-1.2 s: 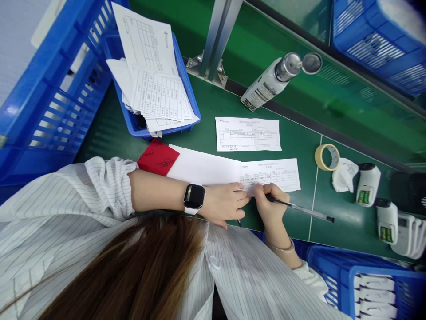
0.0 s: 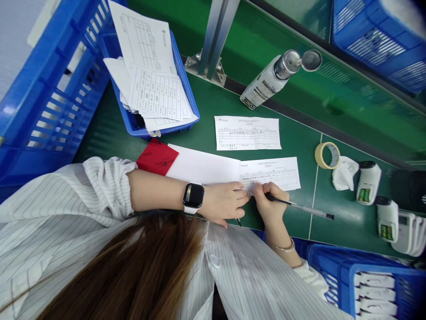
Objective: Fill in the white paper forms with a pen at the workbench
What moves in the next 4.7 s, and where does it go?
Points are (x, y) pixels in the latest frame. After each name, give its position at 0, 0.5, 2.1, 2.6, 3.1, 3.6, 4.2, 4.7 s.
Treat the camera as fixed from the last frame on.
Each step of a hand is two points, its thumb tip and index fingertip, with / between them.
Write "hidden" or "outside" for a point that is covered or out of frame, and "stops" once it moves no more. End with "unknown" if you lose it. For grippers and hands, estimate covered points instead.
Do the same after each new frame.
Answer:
black ballpoint pen: (296, 205) (295, 206) (297, 205) (304, 208) (316, 215) (323, 217) (324, 218) (303, 210)
red carbon paper sheet: (157, 157) (157, 157) (157, 157) (157, 157) (157, 157) (160, 153) (127, 158) (128, 150)
small black pen cap: (239, 221) (240, 222) hidden hidden hidden (181, 166) (139, 178) hidden
right hand: (256, 185)/(264, 199) (257, 185)/(265, 199) (271, 187)/(276, 199) (277, 189)/(282, 201) (281, 190)/(284, 204) (299, 196)/(302, 209) (295, 193)/(295, 206) (271, 184)/(273, 199)

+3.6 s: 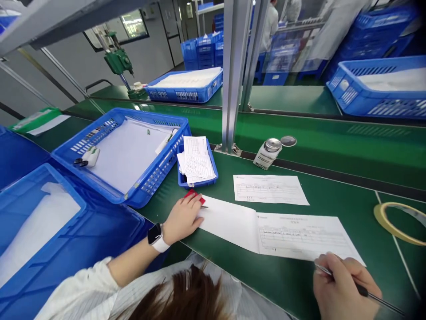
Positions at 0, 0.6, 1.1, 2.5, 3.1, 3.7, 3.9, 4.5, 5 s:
black ballpoint pen: (363, 292) (373, 298) (338, 279) (320, 268) (319, 268) (325, 267) (331, 267) (333, 276) (328, 275)
red carbon paper sheet: (193, 198) (174, 199) (176, 195) stops
small black pen cap: (204, 207) (178, 210) hidden hidden hidden hidden hidden hidden hidden
left hand: (204, 217)/(202, 207) (185, 218)/(181, 209) (263, 288)/(266, 278) (259, 286)/(262, 275) (258, 286)/(262, 274) (259, 289)/(264, 275) (258, 289)/(267, 275) stops
right hand: (318, 254)/(332, 276) (316, 251)/(327, 273) (288, 237)/(297, 260) (276, 237)/(287, 256) (277, 237)/(287, 256) (279, 235)/(291, 256) (293, 236)/(295, 252) (287, 237)/(296, 256) (283, 240)/(295, 262)

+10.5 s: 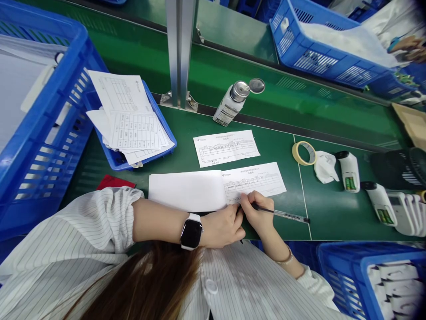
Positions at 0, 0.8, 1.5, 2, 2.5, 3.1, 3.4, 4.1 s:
black ballpoint pen: (276, 212) (277, 213) (295, 212) (276, 209) (255, 220) (235, 271) (356, 214) (257, 214)
small black pen cap: hidden hidden hidden hidden hidden (251, 160) (246, 206) hidden
left hand: (235, 234)/(234, 227) (235, 233)/(235, 226) (233, 238)/(237, 226) (232, 243)/(236, 227) (250, 198)/(250, 183) (236, 169)/(239, 170) (235, 206)/(237, 201) (241, 188)/(233, 175)
right hand: (242, 196)/(252, 209) (244, 195)/(253, 209) (268, 190)/(268, 199) (266, 196)/(276, 191) (243, 205)/(249, 197) (212, 266)/(204, 257) (348, 198)/(310, 187) (243, 215)/(249, 189)

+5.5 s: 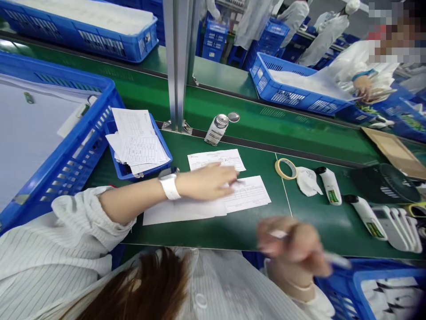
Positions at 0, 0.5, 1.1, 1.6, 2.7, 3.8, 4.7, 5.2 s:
black ballpoint pen: (310, 249) (275, 183) (283, 195) (263, 197) (254, 196) (258, 195) (255, 195) (254, 195)
pad of white paper forms: (222, 201) (212, 192) stops
small black pen cap: (236, 181) (228, 224) (225, 231) stops
left hand: (235, 191)/(236, 187) (218, 228)/(220, 215) (215, 242)/(218, 218) stops
right hand: (320, 253)/(272, 243) (247, 177)/(256, 188) (262, 173)/(263, 175) (232, 186)/(239, 195) (227, 188)/(236, 198) (228, 186)/(235, 194) (228, 189)/(236, 198) (229, 189)/(238, 198)

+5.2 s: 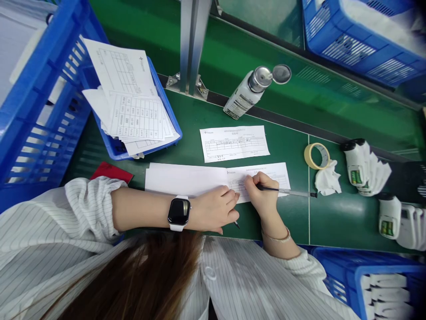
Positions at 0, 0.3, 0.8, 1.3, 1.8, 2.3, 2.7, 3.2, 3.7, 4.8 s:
black ballpoint pen: (282, 190) (282, 191) (283, 191) (284, 191) (282, 191) (283, 191) (283, 191) (284, 191) (284, 191) (296, 192)
right hand: (248, 177)/(258, 190) (249, 177)/(258, 190) (249, 177)/(258, 189) (250, 177)/(259, 189) (249, 177)/(259, 190) (250, 177)/(260, 189) (250, 177)/(260, 189) (251, 177)/(260, 189) (252, 177)/(261, 189) (263, 175)/(262, 183)

